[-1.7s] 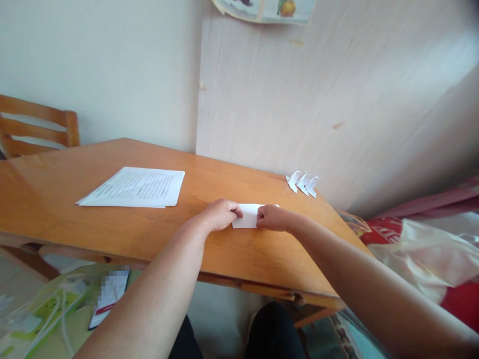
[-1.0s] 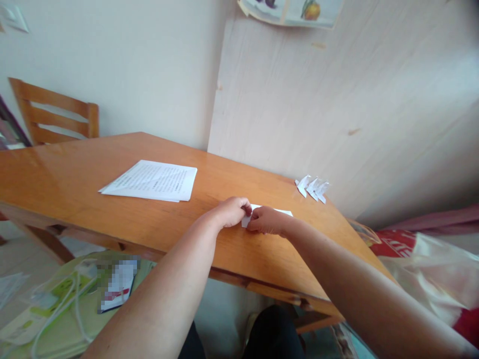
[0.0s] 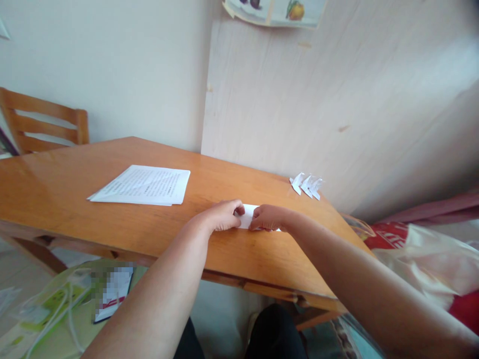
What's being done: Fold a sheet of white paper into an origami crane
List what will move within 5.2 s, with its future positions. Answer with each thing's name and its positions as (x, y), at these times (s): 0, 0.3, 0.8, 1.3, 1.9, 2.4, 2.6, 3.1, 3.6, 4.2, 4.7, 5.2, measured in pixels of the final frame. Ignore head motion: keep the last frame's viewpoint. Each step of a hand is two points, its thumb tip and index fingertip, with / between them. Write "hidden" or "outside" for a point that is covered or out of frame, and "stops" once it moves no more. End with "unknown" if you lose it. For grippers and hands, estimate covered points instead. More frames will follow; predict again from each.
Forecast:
folded white paper: (250, 216) (253, 217) (258, 218) (261, 219) (260, 218) (260, 219) (263, 222) (265, 223) (265, 222) (264, 220) (265, 220) (267, 214)
left hand: (236, 225)/(243, 216) (235, 224)/(242, 216) (234, 222)/(241, 215) (235, 221)/(240, 215) (242, 190)/(238, 186) (255, 199)/(254, 198) (254, 211)/(256, 208) (252, 212)/(258, 209) (252, 213)/(259, 211) (255, 217)/(260, 214) (255, 214)/(261, 211) (250, 204)/(257, 200)
right hand: (252, 231)/(257, 229) (265, 232)/(270, 231) (287, 233)/(292, 234) (294, 216)/(295, 213) (290, 209)/(286, 209) (288, 216)/(281, 213) (290, 215)/(282, 211) (291, 218)/(285, 217) (285, 227)/(278, 214) (285, 222)/(285, 213) (290, 217)/(285, 210) (295, 209)/(291, 202)

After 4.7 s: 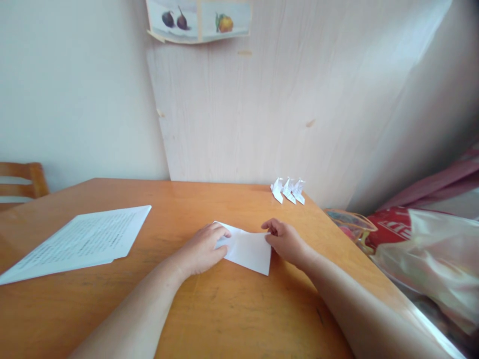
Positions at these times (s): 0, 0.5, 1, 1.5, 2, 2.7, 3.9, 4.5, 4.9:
folded white paper: (242, 247) (242, 241) (245, 235) (243, 239) (242, 241) (237, 242) stops
left hand: (224, 247)/(232, 240) (216, 235)/(225, 228) (218, 242)/(229, 230) (224, 242)/(230, 243) (222, 250)/(229, 249) (225, 252)/(228, 252) (233, 250)/(228, 251) (230, 251)/(228, 252) (222, 244)/(227, 251)
right hand: (269, 239)/(263, 231) (271, 230)/(266, 220) (273, 228)/(271, 217) (266, 227)/(266, 223) (264, 266)/(252, 256) (256, 259)/(255, 257) (258, 243)/(263, 244) stops

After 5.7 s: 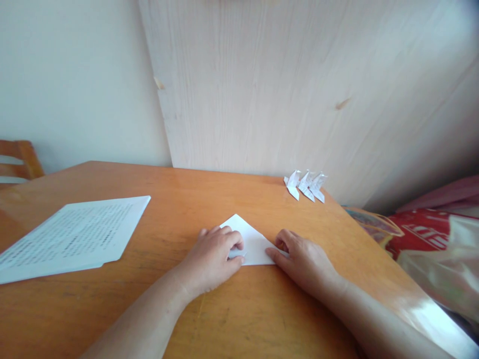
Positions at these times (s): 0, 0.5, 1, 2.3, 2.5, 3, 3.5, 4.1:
left hand: (240, 258)/(241, 253) (236, 249)/(244, 255) (241, 255)/(246, 249) (241, 259)/(255, 248) stops
right hand: (273, 249)/(279, 251) (273, 249)/(280, 251) (273, 248)/(279, 251) (273, 249)/(279, 250) (273, 249)/(278, 250) (273, 250)/(279, 250) (293, 235)/(284, 236) (259, 302)/(269, 253)

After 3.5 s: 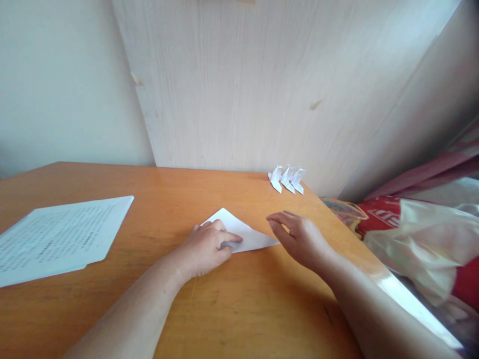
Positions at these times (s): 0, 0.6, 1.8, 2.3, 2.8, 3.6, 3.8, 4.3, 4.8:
folded white paper: (237, 232) (234, 231) (238, 233) (238, 232) (232, 228) stops
right hand: (274, 222)/(267, 225) (246, 283)/(255, 241) (271, 287)/(273, 248) (285, 262)/(284, 248) (246, 242)/(247, 248) (243, 252)/(242, 251) (241, 252)/(243, 252) (239, 254)/(243, 252) (232, 254)/(238, 254)

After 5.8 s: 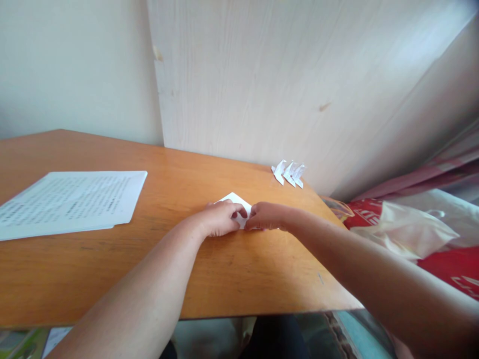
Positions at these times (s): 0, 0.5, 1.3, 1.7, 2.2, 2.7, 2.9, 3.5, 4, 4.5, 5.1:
folded white paper: (241, 209) (244, 212) (248, 213) (249, 213) (250, 214) (246, 210) (247, 211) (249, 213) stops
left hand: (237, 226)/(246, 219) (235, 226)/(247, 222) (235, 226)/(246, 221) (236, 225)/(246, 221) (235, 225)/(245, 221) (237, 224)/(246, 222) (237, 224)/(245, 221) (237, 225)/(245, 220) (235, 216)/(241, 213) (233, 219)/(238, 217) (231, 222)/(237, 218)
right hand: (249, 230)/(252, 229) (259, 230)/(265, 230) (273, 231)/(279, 230) (284, 231)/(291, 230) (287, 226)/(291, 229) (250, 238)/(247, 235) (248, 238)/(247, 234) (283, 236)/(282, 238) (282, 229)/(280, 226) (262, 216)/(266, 218) (263, 216)/(263, 216)

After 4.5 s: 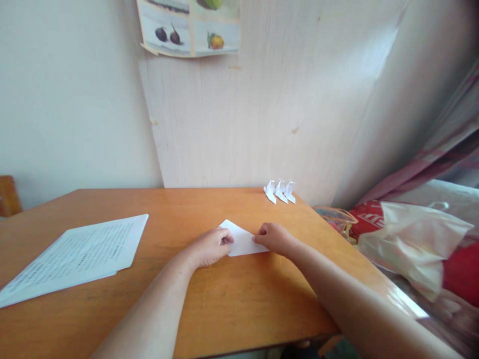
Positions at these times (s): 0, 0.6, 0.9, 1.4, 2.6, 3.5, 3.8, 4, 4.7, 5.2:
folded white paper: (240, 240) (241, 242) (242, 243) (248, 234) (237, 229) (237, 251) (237, 252) (237, 250) (235, 243) (234, 244)
left hand: (228, 248)/(233, 245) (226, 251)/(232, 246) (227, 251)/(233, 247) (231, 249)/(237, 238) (224, 222)/(218, 217) (221, 251)/(224, 249) (222, 256)/(225, 252) (223, 257)/(225, 252) (221, 259)/(226, 253) (231, 254)/(225, 253)
right hand: (257, 240)/(261, 242) (258, 240)/(258, 240) (258, 240)/(255, 234) (260, 230)/(260, 221) (249, 247)/(247, 216) (255, 265)/(239, 263) unknown

